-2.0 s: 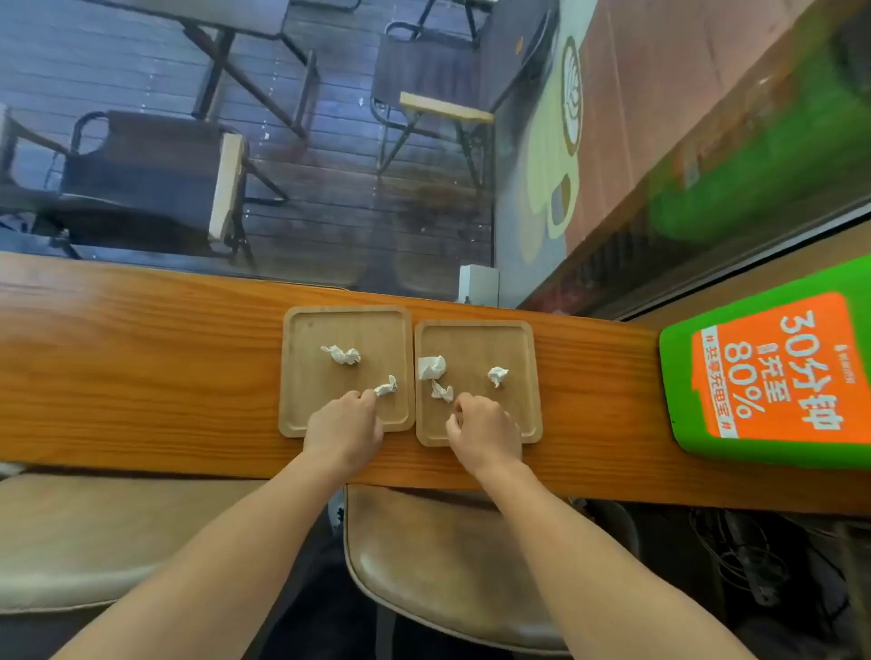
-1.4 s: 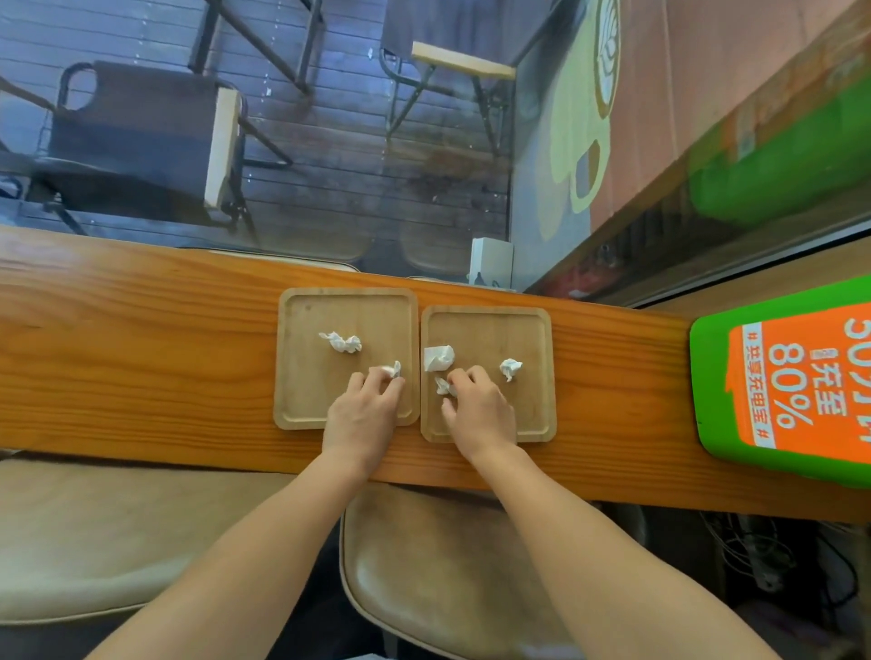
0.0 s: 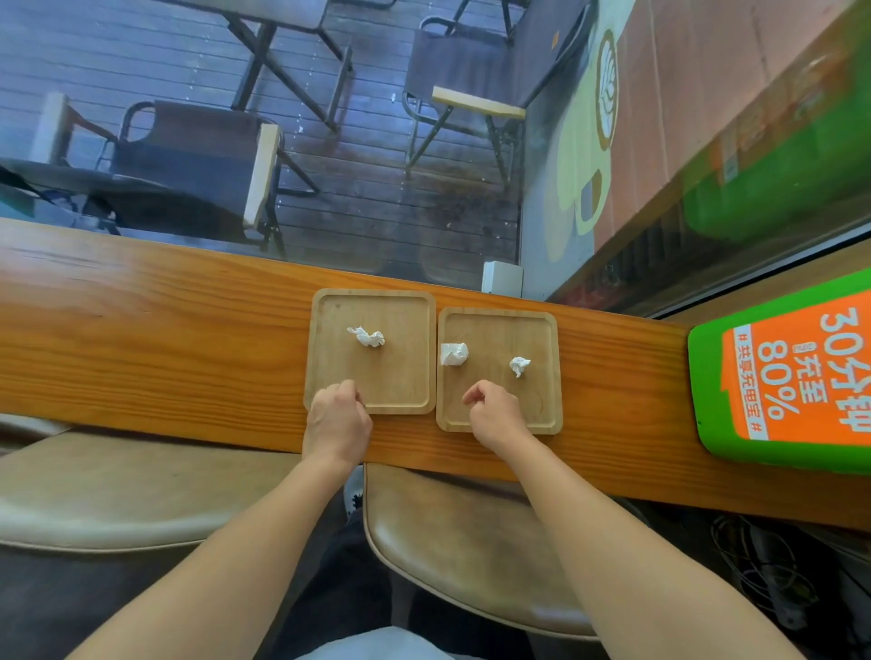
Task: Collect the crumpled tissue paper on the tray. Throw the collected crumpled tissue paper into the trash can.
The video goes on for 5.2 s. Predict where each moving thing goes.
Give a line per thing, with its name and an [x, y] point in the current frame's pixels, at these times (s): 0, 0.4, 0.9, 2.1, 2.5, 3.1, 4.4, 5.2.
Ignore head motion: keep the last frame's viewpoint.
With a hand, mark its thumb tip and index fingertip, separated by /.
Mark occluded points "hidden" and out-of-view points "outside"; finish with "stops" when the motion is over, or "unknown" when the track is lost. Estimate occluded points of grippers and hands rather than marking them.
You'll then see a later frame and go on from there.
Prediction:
long twisted white tissue: [367, 336] [367, 336] [367, 336] [372, 363] [368, 356] [374, 354] hidden hidden
left hand: [351, 399]/[361, 408] [360, 373]/[355, 382] [366, 348]/[359, 311] [373, 365]/[367, 372] [344, 376]/[350, 389] [391, 341]/[356, 356] [457, 427]/[454, 430] outside
right hand: [480, 405]/[463, 401] [489, 389]/[493, 383] [509, 364]/[534, 346] [454, 346]/[460, 348] [438, 366]/[456, 353] [474, 387]/[468, 375] [532, 444]/[514, 430] outside

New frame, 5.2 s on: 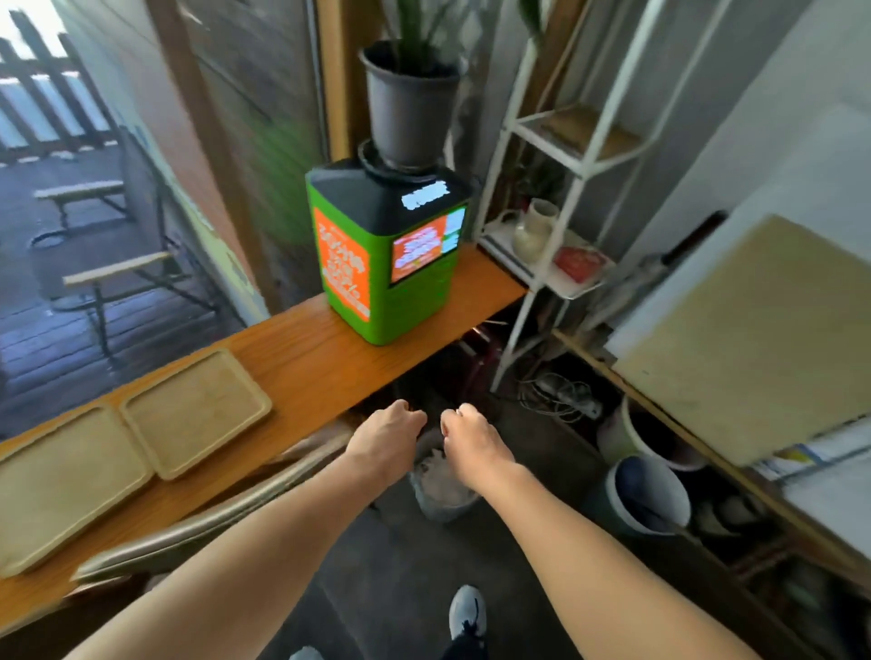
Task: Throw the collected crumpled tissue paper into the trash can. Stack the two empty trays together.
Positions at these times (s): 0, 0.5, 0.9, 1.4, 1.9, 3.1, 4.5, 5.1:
square wooden tray: [196, 411] [196, 411] [196, 411] [196, 411] [196, 411] [196, 411] [196, 411] [230, 404]
left hand: [408, 436]/[413, 431] [506, 467]/[507, 461] [453, 471]/[453, 464] [442, 481]/[442, 474] [431, 478]/[433, 465] [263, 498]/[255, 507] [164, 455]/[154, 460] [193, 438]/[179, 454]
right hand: [453, 433]/[448, 432] [530, 462]/[525, 460] [472, 474]/[470, 469] [449, 475]/[451, 471] [469, 460]/[466, 463] [314, 462]/[324, 461] [245, 396]/[246, 375] [266, 386]/[282, 371]

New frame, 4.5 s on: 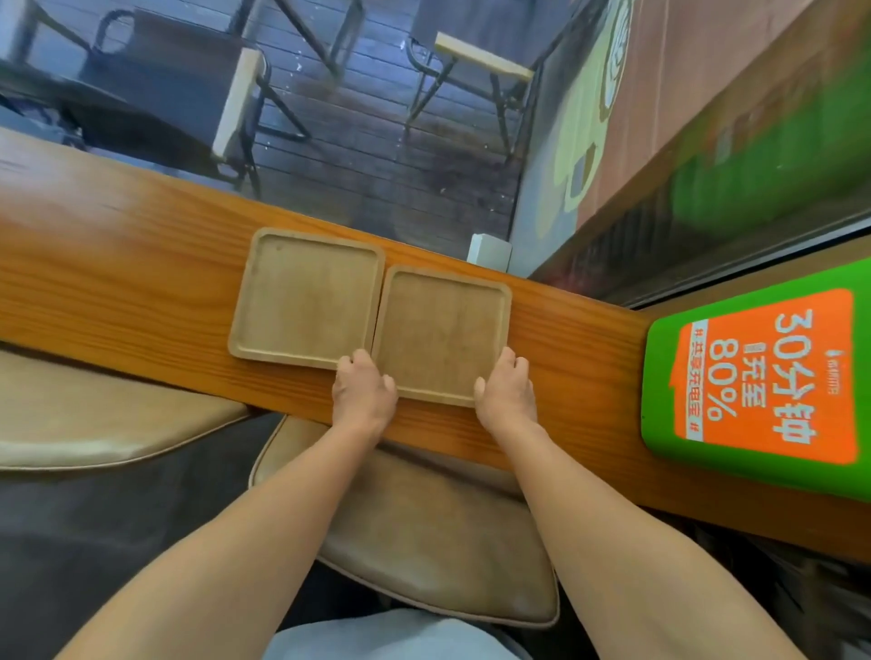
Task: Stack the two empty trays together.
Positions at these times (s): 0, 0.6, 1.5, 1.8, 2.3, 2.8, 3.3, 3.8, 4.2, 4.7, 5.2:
square wooden tray: [442, 335] [462, 348] [372, 294] [327, 293] [326, 299] [323, 294] [324, 292] [325, 300] [316, 298] [316, 289] [319, 299]
left hand: [384, 371]/[373, 364] [414, 370]/[392, 367] [300, 320]/[288, 311] [253, 315]/[248, 311] [250, 314]/[245, 307] [242, 313]/[238, 310] [250, 303]/[241, 296] [254, 280]/[240, 295] [249, 287]/[243, 296] [247, 292]/[245, 272] [234, 296]/[233, 278]
right hand: [484, 375]/[503, 349] [509, 379]/[533, 374] [430, 324]/[437, 319] [377, 316]/[387, 310] [369, 323]/[378, 320] [370, 324]/[388, 314] [363, 311]/[386, 303] [352, 304]/[380, 322] [338, 310]/[369, 312] [357, 305]/[373, 289] [367, 319]/[378, 306]

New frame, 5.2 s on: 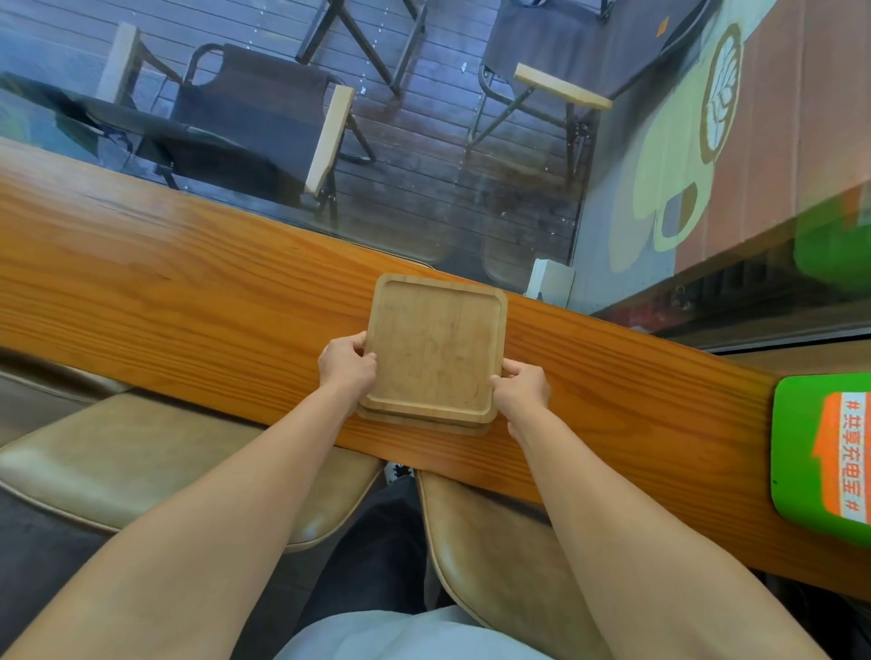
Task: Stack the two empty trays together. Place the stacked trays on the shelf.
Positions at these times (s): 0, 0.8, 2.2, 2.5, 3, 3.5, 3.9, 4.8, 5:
square wooden tray: [435, 348] [433, 356] [431, 362] [477, 372] outside outside outside outside outside
square wooden tray: [425, 425] hidden hidden [453, 504] outside outside outside hidden hidden
left hand: [369, 351]/[364, 332] [369, 365]/[359, 337] [381, 335]/[360, 353] [423, 332]/[408, 346] outside outside outside outside outside
right hand: [497, 376]/[503, 361] [492, 385]/[503, 370] [477, 358]/[499, 379] [537, 375]/[546, 395] outside outside outside outside outside

